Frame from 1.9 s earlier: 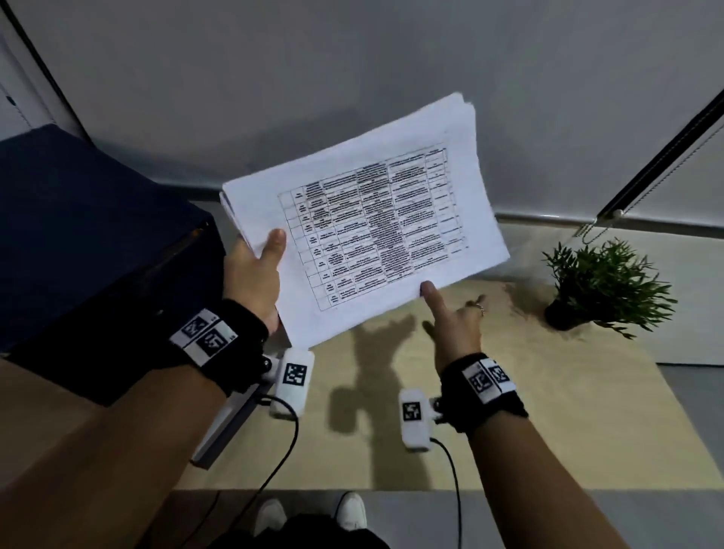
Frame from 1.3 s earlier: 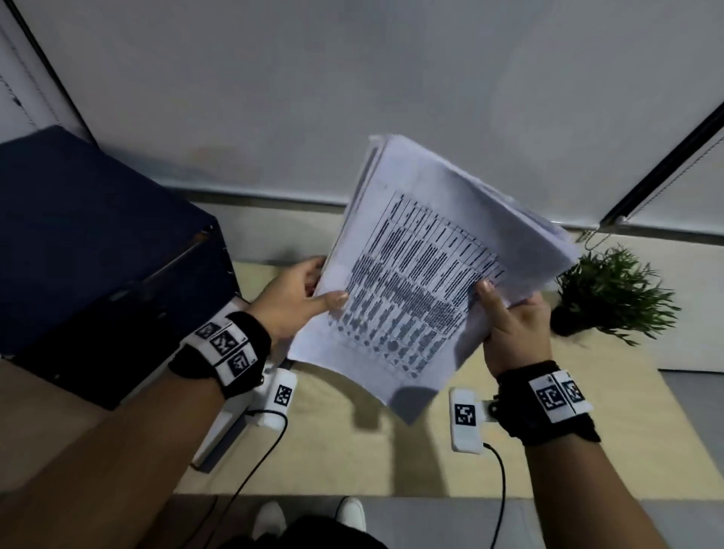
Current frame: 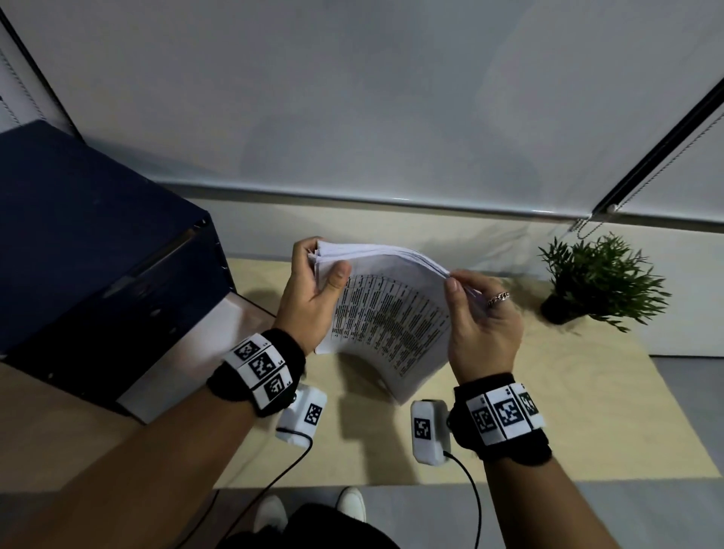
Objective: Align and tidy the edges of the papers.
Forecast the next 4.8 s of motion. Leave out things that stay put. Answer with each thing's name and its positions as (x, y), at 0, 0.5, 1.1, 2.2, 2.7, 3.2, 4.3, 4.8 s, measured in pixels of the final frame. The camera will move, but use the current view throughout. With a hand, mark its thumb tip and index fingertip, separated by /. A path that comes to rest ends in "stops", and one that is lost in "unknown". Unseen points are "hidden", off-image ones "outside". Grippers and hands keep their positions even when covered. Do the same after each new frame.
stack of printed white papers: (390, 314) (390, 312) (391, 307) (387, 311) (390, 314) (383, 298) (386, 334) (385, 337)
left hand: (343, 262)/(329, 248) (340, 233)/(341, 230) (360, 255)/(342, 238) (367, 267)/(357, 243) (384, 278)/(385, 242) (317, 248)/(314, 233) (328, 298)/(328, 297) (338, 318)/(348, 290)
right hand: (450, 283)/(455, 276) (465, 272)/(474, 265) (451, 289)/(467, 288) (440, 287)/(456, 277) (435, 291)/(438, 281) (461, 293)/(502, 282) (468, 339)/(471, 334) (461, 335)/(471, 308)

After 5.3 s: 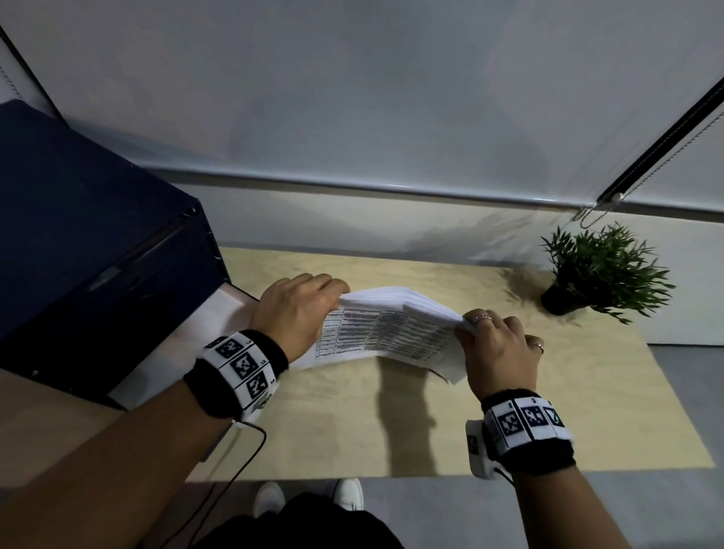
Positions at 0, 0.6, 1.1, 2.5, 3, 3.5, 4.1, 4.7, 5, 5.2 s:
stack of printed white papers: (387, 328) (383, 334) (391, 335) (393, 305) (392, 310) (395, 314) (376, 286) (393, 284) (392, 330) (394, 332)
left hand: (325, 309)/(340, 296) (331, 321)/(329, 298) (390, 310)/(385, 308) (352, 313)/(333, 289) (333, 247)/(321, 230) (344, 245)/(339, 228) (362, 255)/(359, 239) (303, 282)/(297, 270) (317, 329)/(315, 314) (315, 329)/(309, 314)
right hand: (459, 331)/(465, 325) (454, 352)/(459, 337) (449, 344)/(455, 335) (422, 321)/(430, 316) (453, 285)/(471, 270) (467, 290)/(490, 274) (408, 275)/(411, 266) (459, 310)/(469, 307) (455, 354)/(467, 345) (458, 354)/(478, 342)

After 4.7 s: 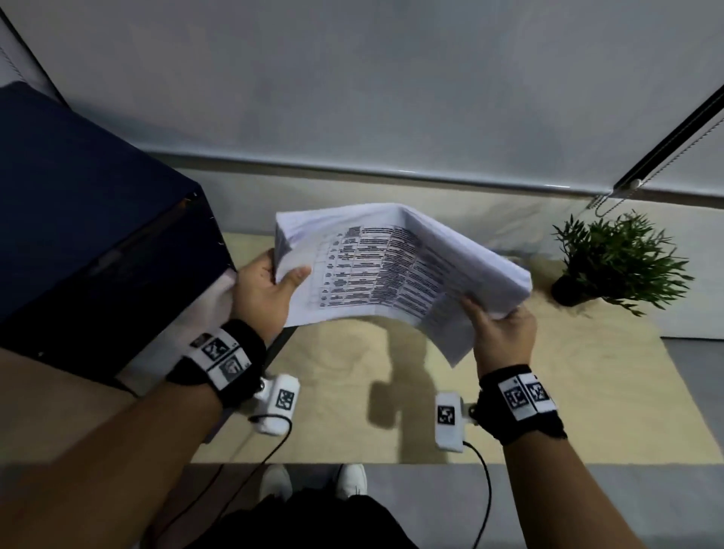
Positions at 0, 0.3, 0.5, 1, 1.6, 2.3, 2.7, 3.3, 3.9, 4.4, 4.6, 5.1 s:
stack of printed white papers: (396, 272) (395, 319) (397, 321) (390, 319) (394, 325) (386, 358) (388, 365) (406, 314) (399, 313) (383, 308) (379, 270) (378, 284)
left hand: (304, 269)/(298, 256) (319, 317)/(317, 302) (317, 316)/(310, 301) (323, 290)/(328, 271) (326, 316)/(320, 298) (327, 335)/(311, 304) (317, 341)/(309, 328) (322, 320)/(314, 304) (315, 272)/(323, 269) (323, 277)/(314, 263) (302, 275)/(231, 226) (340, 281)/(319, 261)
right hand: (464, 300)/(474, 296) (459, 344)/(471, 335) (461, 344)/(483, 332) (467, 329)/(469, 311) (465, 339)/(485, 323) (446, 360)/(470, 336) (463, 375)/(471, 366) (468, 360)/(472, 368) (478, 319)/(492, 303) (398, 278)/(392, 272) (441, 255)/(442, 250) (420, 309)/(426, 301)

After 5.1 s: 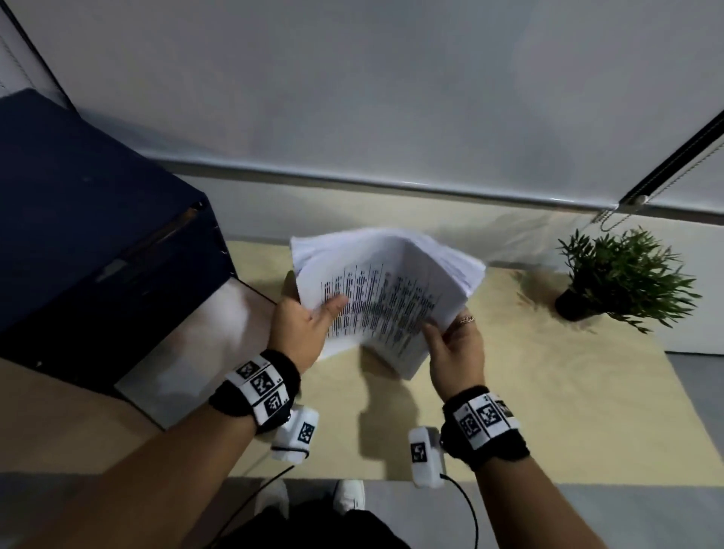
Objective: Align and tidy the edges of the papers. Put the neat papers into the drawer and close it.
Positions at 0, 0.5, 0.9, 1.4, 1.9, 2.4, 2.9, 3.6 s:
stack of printed white papers: (382, 297) (394, 300) (400, 298) (391, 299) (372, 292) (377, 313) (392, 324) (390, 373)
left hand: (344, 293)/(323, 273) (327, 235)/(335, 226) (364, 266)/(340, 231) (353, 286)/(344, 272) (369, 259)/(359, 239) (294, 279)/(289, 277) (311, 319)/(303, 310) (322, 335)/(316, 329)
right hand: (425, 323)/(430, 315) (479, 265)/(485, 261) (476, 268)/(489, 260) (427, 299)/(443, 290) (406, 237)/(431, 243) (470, 288)/(469, 285) (466, 346)/(471, 342) (473, 384)/(479, 365)

